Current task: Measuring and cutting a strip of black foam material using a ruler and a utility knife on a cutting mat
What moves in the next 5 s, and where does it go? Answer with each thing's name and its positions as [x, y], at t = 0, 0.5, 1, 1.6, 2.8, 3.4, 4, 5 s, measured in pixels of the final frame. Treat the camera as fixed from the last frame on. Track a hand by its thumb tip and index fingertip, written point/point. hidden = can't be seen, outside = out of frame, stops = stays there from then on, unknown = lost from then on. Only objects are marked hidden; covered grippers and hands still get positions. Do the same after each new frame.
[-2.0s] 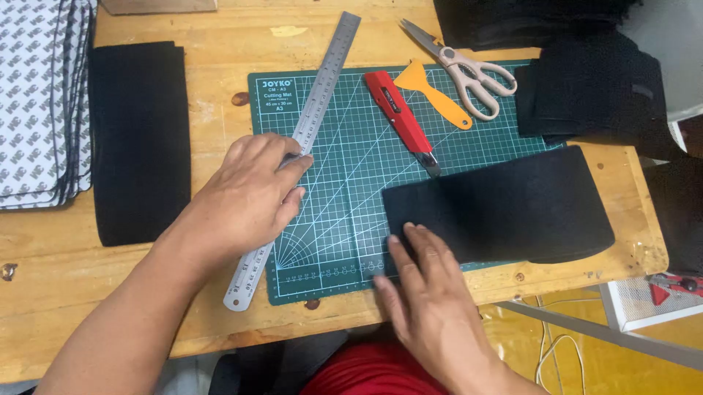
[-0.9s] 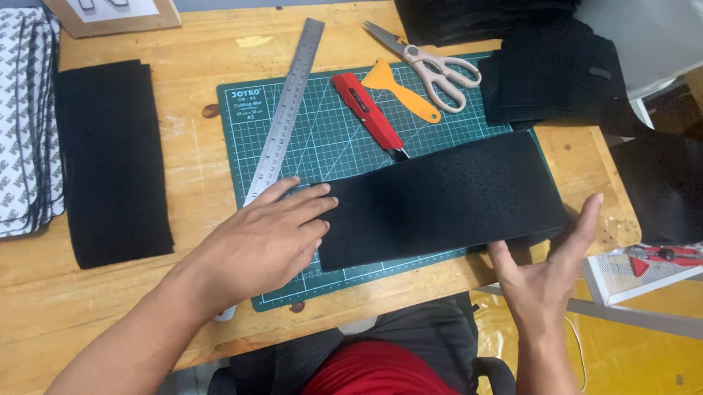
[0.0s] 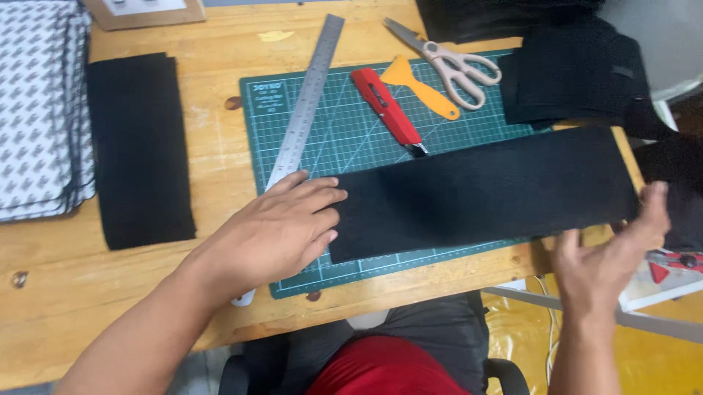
long black foam strip: [481, 194] [479, 196] [473, 198] [458, 200] stops
left hand: [332, 234]/[329, 230] [332, 232]/[327, 224] [320, 208]/[305, 206] [286, 188]/[259, 196] [182, 131]/[148, 123] [151, 137]/[139, 137] [136, 128]/[124, 156] [161, 125]/[134, 142]
right hand: [583, 222]/[663, 187] [567, 233]/[654, 202] [374, 256]/[364, 219] stops

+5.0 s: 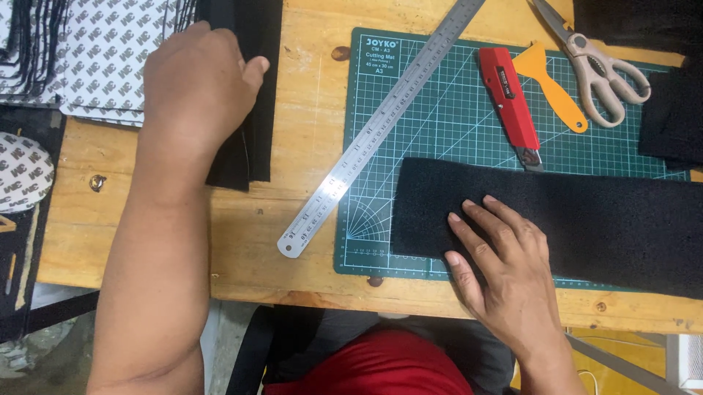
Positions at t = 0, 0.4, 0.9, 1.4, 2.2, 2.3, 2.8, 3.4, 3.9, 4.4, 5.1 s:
long black foam strip: [560, 224] [560, 224] [562, 227] [544, 230] [544, 234] [544, 235] [546, 236] [530, 233] stops
steel ruler: [384, 116] [384, 116] [384, 116] [385, 119] [377, 121] [373, 128] [368, 127] stops
left hand: [259, 61]/[228, 72] [279, 65]/[257, 51] [378, 165]/[399, 126] [363, 178]/[332, 166] [360, 168]/[360, 176] [342, 205]/[368, 200] [362, 253]/[372, 219] [330, 247]/[353, 238] [337, 264]/[354, 250] [350, 256]/[355, 242] [359, 245]/[365, 225]
right hand: [449, 257]/[450, 220] [448, 257]/[450, 220] [448, 257]/[447, 223] [425, 269]/[422, 231] [408, 270]/[400, 234] [411, 271]/[400, 235] [410, 272]/[399, 237] [402, 271]/[383, 240] [400, 270]/[383, 242] stops

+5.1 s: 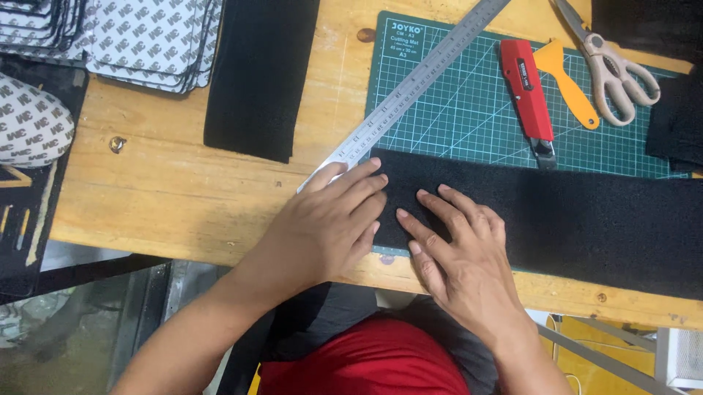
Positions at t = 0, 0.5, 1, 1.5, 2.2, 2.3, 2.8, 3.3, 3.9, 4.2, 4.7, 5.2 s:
left hand: [377, 220]/[383, 201] [375, 225]/[389, 189] [378, 221]/[390, 188] [374, 221]/[385, 185] [373, 217]/[387, 186] [374, 216]/[387, 187] [374, 218]/[386, 187] [372, 221]/[382, 187] [357, 213]/[389, 189] [343, 218]/[379, 190] [377, 240]/[380, 187] [372, 235]/[374, 201]
right hand: [411, 247]/[399, 216] [447, 247]/[438, 209] [537, 240]/[536, 205] [567, 237]/[566, 204] [620, 236]/[628, 192] [631, 235]/[642, 192] [591, 237]/[586, 207] [587, 236]/[585, 204] [593, 238]/[580, 207] [587, 236]/[574, 204] [582, 238]/[571, 207] [583, 241]/[572, 212]

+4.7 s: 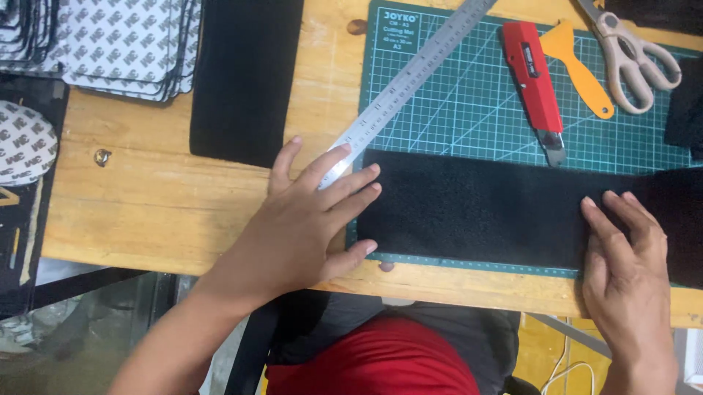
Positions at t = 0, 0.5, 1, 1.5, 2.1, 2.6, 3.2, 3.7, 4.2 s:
left hand: [377, 246]/[380, 190] [371, 242]/[373, 205] [363, 238]/[374, 205] [361, 236]/[375, 205] [365, 238]/[375, 203] [362, 239]/[373, 205] [367, 241]/[377, 199] [368, 241]/[375, 201] [365, 236]/[368, 199]

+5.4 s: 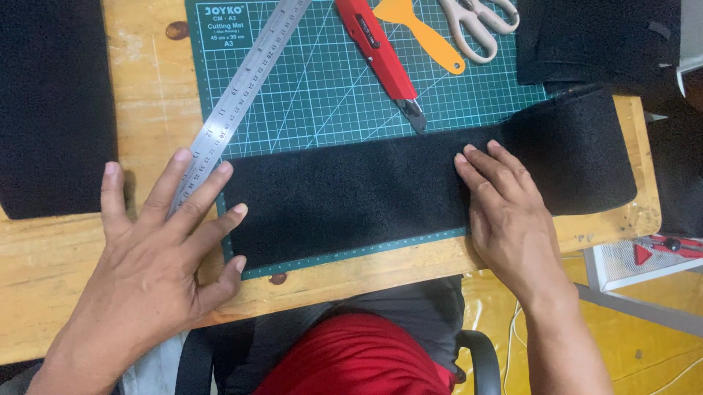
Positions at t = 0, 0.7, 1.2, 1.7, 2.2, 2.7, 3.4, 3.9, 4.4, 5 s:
steel ruler: [234, 106] [234, 106] [232, 107] [230, 102] [251, 102] [446, 166] [438, 168] [445, 160] [440, 154] [440, 155]
left hand: [241, 262]/[239, 216] [238, 263]/[243, 218] [218, 185]/[186, 143] [217, 151]/[184, 150] [228, 154]/[207, 173] [388, 281]/[372, 288] [441, 238]/[425, 242] [450, 273]/[446, 262] [424, 199]/[431, 194] [428, 209]/[441, 166]
right hand: [478, 190]/[454, 158] [481, 203]/[440, 163] [478, 203]/[441, 165] [481, 200]/[441, 163] [474, 202]/[440, 163] [482, 200]/[444, 167] [465, 203]/[445, 163] [461, 213]/[445, 170] [474, 203]/[450, 168] [469, 198]/[449, 164]

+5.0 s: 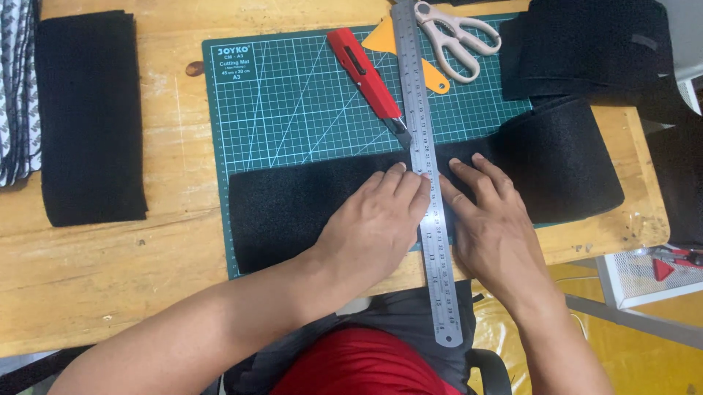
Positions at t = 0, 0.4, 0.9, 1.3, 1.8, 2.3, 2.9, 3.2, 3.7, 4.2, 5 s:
steel ruler: [425, 167] [423, 163] [422, 164] [422, 164] [421, 168] [447, 192] [478, 234] [465, 179] [504, 251] [462, 196] [425, 165]
yellow plastic scraper: [406, 56] [406, 56] [406, 56] [406, 56] [406, 56] [404, 60] [413, 89] stops
left hand: [416, 217]/[426, 177] [417, 211]/[425, 173] [415, 212]/[418, 185] [422, 229]/[416, 185] [416, 223]/[421, 175] [413, 219]/[429, 168] [413, 219]/[421, 181] [417, 222]/[416, 185] [412, 221]/[415, 189] [420, 225]/[413, 190] [415, 222]/[424, 181]
right hand: [456, 207]/[435, 175] [459, 208]/[436, 171] [467, 210]/[443, 170] [440, 237]/[448, 192] [424, 295]/[441, 242] [483, 326]/[483, 276] [531, 372]/[528, 315] [512, 320]/[513, 267] outside/[574, 339] [511, 334]/[513, 284] [468, 207]/[473, 174]

